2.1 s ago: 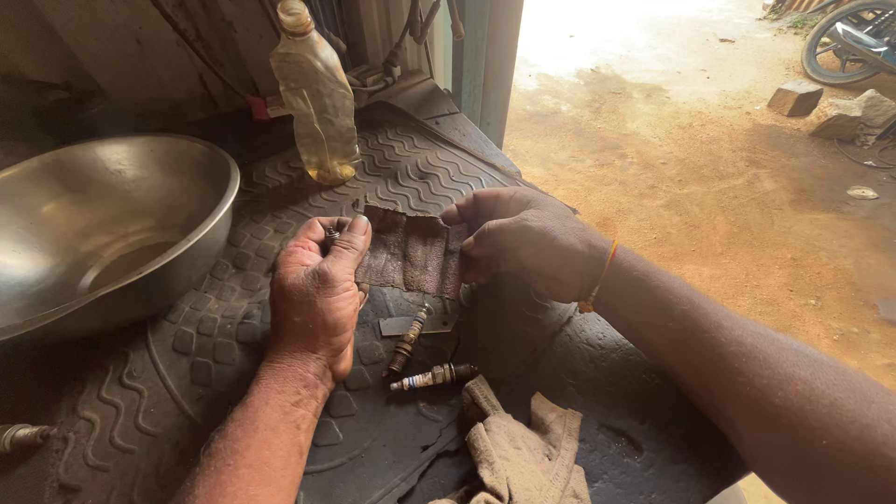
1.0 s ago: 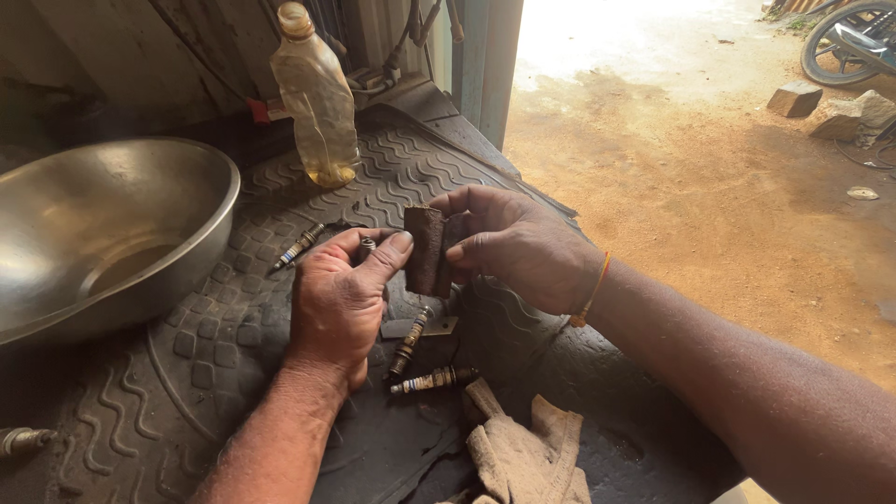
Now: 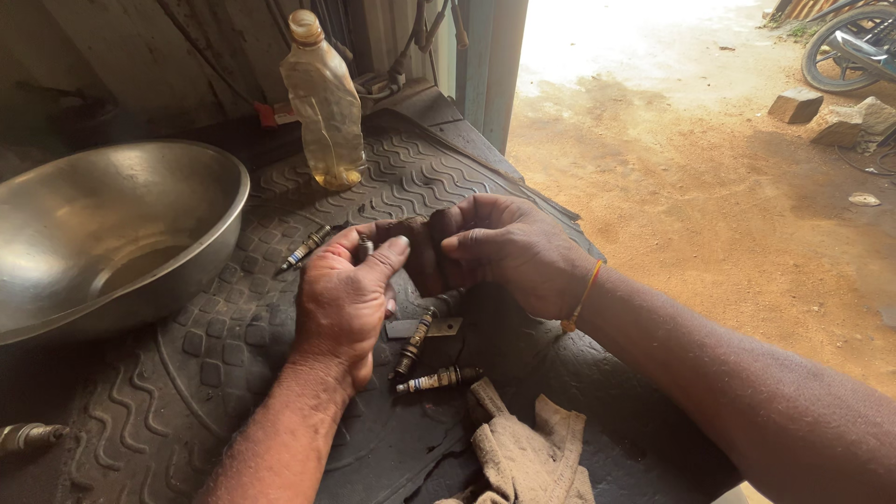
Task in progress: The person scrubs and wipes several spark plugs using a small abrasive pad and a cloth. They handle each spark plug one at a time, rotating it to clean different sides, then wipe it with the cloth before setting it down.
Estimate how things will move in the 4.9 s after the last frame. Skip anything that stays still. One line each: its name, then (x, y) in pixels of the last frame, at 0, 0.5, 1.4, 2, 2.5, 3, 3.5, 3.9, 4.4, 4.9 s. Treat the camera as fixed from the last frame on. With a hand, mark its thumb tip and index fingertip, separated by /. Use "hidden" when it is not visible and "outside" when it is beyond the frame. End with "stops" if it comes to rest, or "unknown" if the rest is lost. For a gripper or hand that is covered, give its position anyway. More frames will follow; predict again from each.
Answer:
dark brown sandpaper piece: (423, 253) (421, 257) (426, 241) (417, 243) (416, 251) (421, 241) (410, 243) (404, 251) (413, 262) (415, 260)
dirty spark plug: (364, 249) (361, 253) (383, 248) (363, 250) (361, 250) (358, 247) (377, 254) hidden hidden hidden
left hand: (402, 238)/(404, 229) (398, 243)/(401, 235) (420, 233)/(417, 247) (395, 235)/(399, 233) (406, 239)/(399, 240) (389, 226)/(396, 229) (410, 241)/(416, 244) (394, 247)/(407, 244) (401, 237)/(415, 240) (391, 235)/(404, 245)
right hand: (452, 238)/(450, 230) (458, 232)/(433, 221) (434, 256)/(428, 238) (439, 230)/(428, 218) (432, 243)/(422, 241) (436, 241)/(438, 220) (426, 246)/(438, 229) (424, 261)/(425, 250) (431, 263)/(417, 253) (429, 258)/(419, 246)

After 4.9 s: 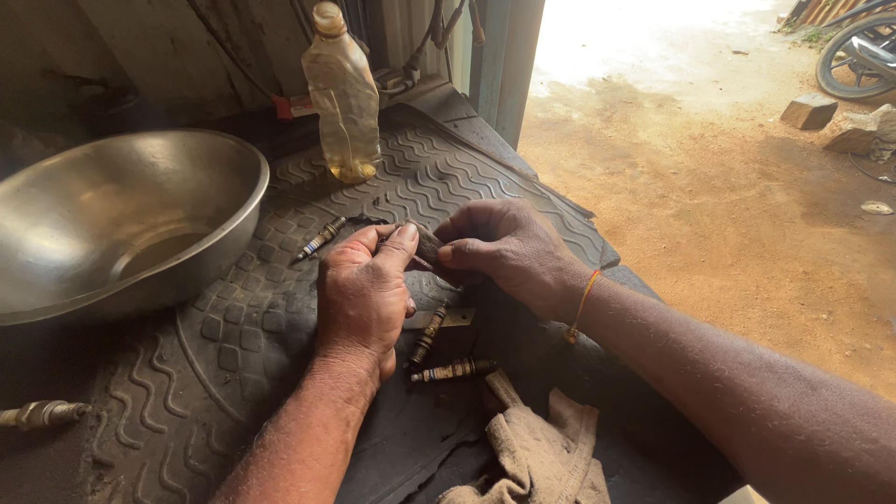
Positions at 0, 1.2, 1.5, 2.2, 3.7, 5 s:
dark brown sandpaper piece: (431, 253) (444, 238) (428, 236) (444, 243) (455, 226) (458, 227)
dirty spark plug: hidden (403, 248) (388, 241) (404, 236) (447, 253) (447, 250)
left hand: (409, 228)/(421, 238) (443, 239)/(446, 236) (431, 231)/(429, 232) (429, 233)/(431, 239) (455, 266)/(450, 250) (464, 260)/(451, 246)
right hand: (446, 252)/(436, 240) (459, 245)/(468, 243) (442, 263)/(439, 249) (449, 253)/(445, 253) (465, 219)/(464, 225) (465, 224)/(463, 229)

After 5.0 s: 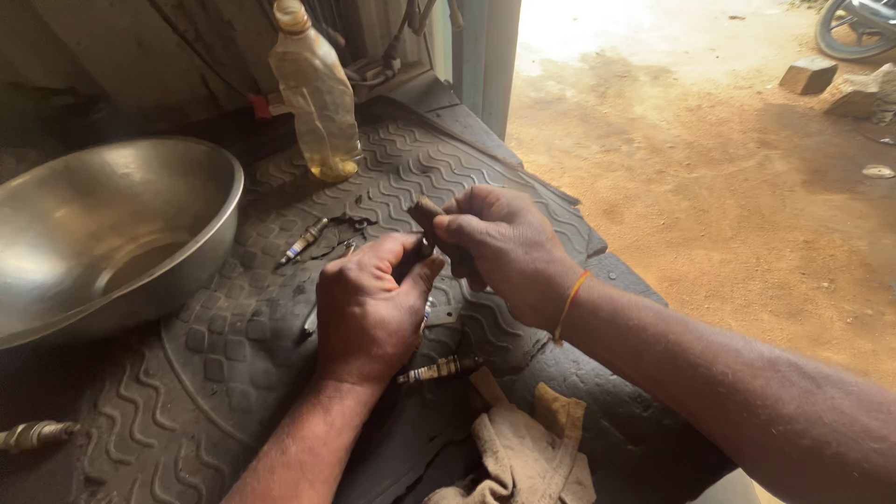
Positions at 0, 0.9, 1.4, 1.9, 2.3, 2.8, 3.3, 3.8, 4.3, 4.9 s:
dark brown sandpaper piece: (434, 224) (427, 220) (426, 218) (427, 228) (420, 213) (433, 198) (434, 212) (436, 215) (433, 217) (441, 233)
left hand: (441, 258)/(427, 245) (431, 256)/(421, 233) (425, 251)/(419, 230) (425, 255)/(420, 232) (424, 261)/(426, 247) (417, 258)/(425, 237) (417, 263)/(418, 248) (423, 260)/(423, 238) (430, 257)/(430, 241) (431, 248)/(427, 228)
right hand: (440, 220)/(440, 225) (435, 218)/(437, 224) (434, 219)/(436, 222) (436, 226)/(436, 233) (429, 212)/(431, 221) (442, 197)/(438, 199) (444, 208)/(429, 200) (443, 213)/(441, 214) (434, 215)/(432, 213) (437, 232)/(440, 228)

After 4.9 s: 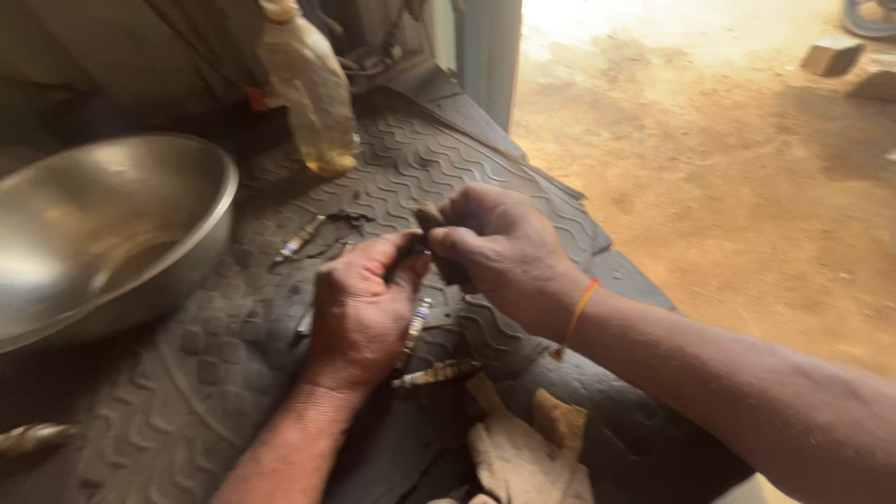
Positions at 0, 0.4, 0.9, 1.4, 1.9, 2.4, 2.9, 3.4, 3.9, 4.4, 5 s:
dark brown sandpaper piece: (437, 235) (440, 215) (434, 215) (433, 190) (399, 219) (407, 229) (405, 227) (406, 216) (415, 208) stops
dirty spark plug: (420, 249) (429, 252) (415, 246) (424, 264) (383, 233) (395, 246) (393, 239) (400, 242) hidden hidden hidden
left hand: (426, 251)/(422, 230) (435, 256)/(436, 249) (415, 250)/(427, 248) (420, 266)/(443, 258) (389, 234)/(407, 246) (391, 236)/(410, 254) (394, 235)/(418, 251) (396, 229)/(418, 248) (413, 221)/(417, 241) (406, 233)/(411, 260) (393, 243)/(401, 278)
right hand: (433, 234)/(435, 230) (442, 205)/(441, 206) (439, 208)/(431, 214) (443, 196)/(435, 207) (408, 223)/(409, 219) (420, 229)/(421, 231) (415, 226)/(408, 232) (409, 208)/(403, 222) (420, 202)/(418, 215) (416, 210)/(412, 219) (410, 212)/(419, 217)

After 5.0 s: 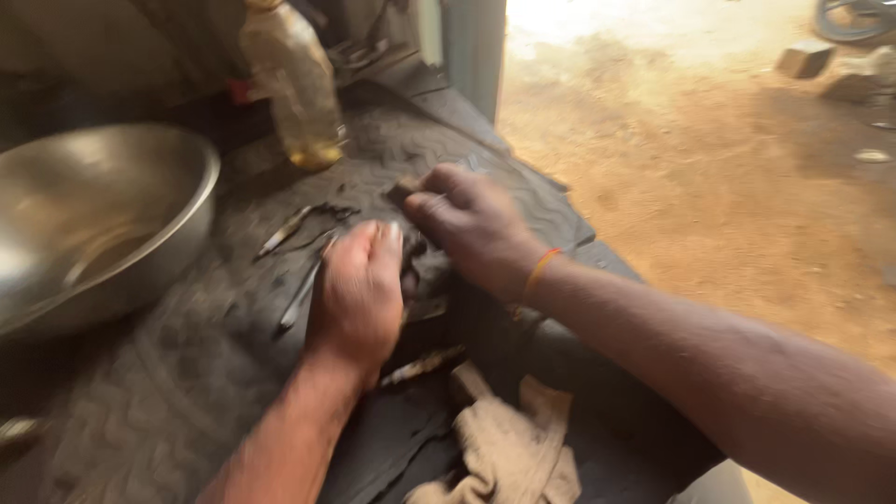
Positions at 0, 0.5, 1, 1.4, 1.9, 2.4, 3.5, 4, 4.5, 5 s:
dark brown sandpaper piece: (406, 197) (428, 189) (434, 225) (430, 237) (412, 220) (404, 234) (402, 243) (405, 209) (398, 210) (405, 235)
dirty spark plug: hidden (414, 234) (402, 248) (400, 251) (400, 255) (400, 255) (392, 251) (397, 250) stops
left hand: (391, 230)/(398, 266) (405, 239)/(428, 235) (397, 242)/(394, 239) (386, 238)/(381, 232) (402, 261)/(381, 250) (400, 256)/(386, 247) (394, 250)/(379, 246) (392, 255)/(382, 256) (396, 257)/(384, 253) (397, 257)/(390, 248)
right hand: (407, 200)/(416, 206) (439, 184)/(425, 185) (443, 236)/(441, 221) (444, 251)/(443, 234) (421, 227)/(419, 210) (409, 237)/(416, 226) (402, 232)/(408, 234) (410, 218)/(415, 202) (401, 219)/(404, 202) (408, 234)/(406, 228)

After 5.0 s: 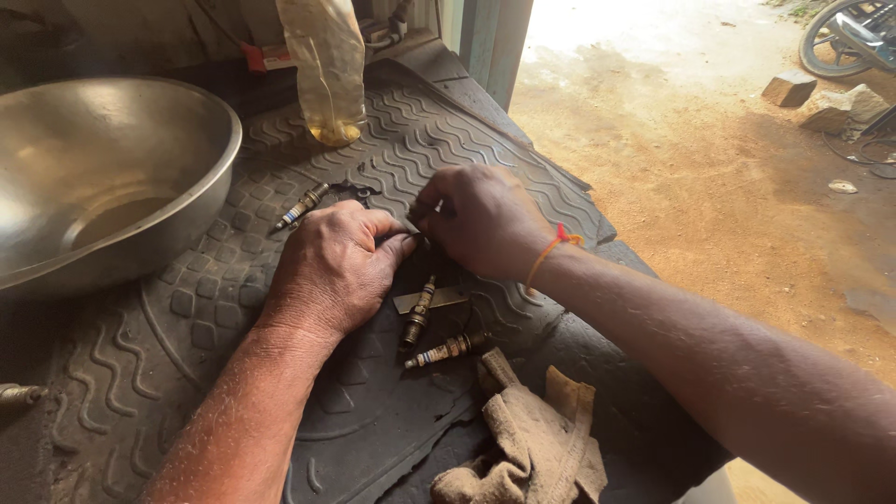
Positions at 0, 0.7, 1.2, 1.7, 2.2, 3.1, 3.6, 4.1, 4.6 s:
dark brown sandpaper piece: (419, 221) (417, 206) (459, 171) (435, 172) (419, 214) (414, 222) (409, 221) (406, 218) (409, 227)
right hand: (422, 220)/(420, 214) (417, 206)/(409, 203) (476, 166)/(453, 153) (445, 186)/(457, 173) (428, 224)/(438, 218) (419, 225)/(426, 220) (416, 222)/(427, 216) (419, 200)/(425, 201) (413, 221)/(423, 220)

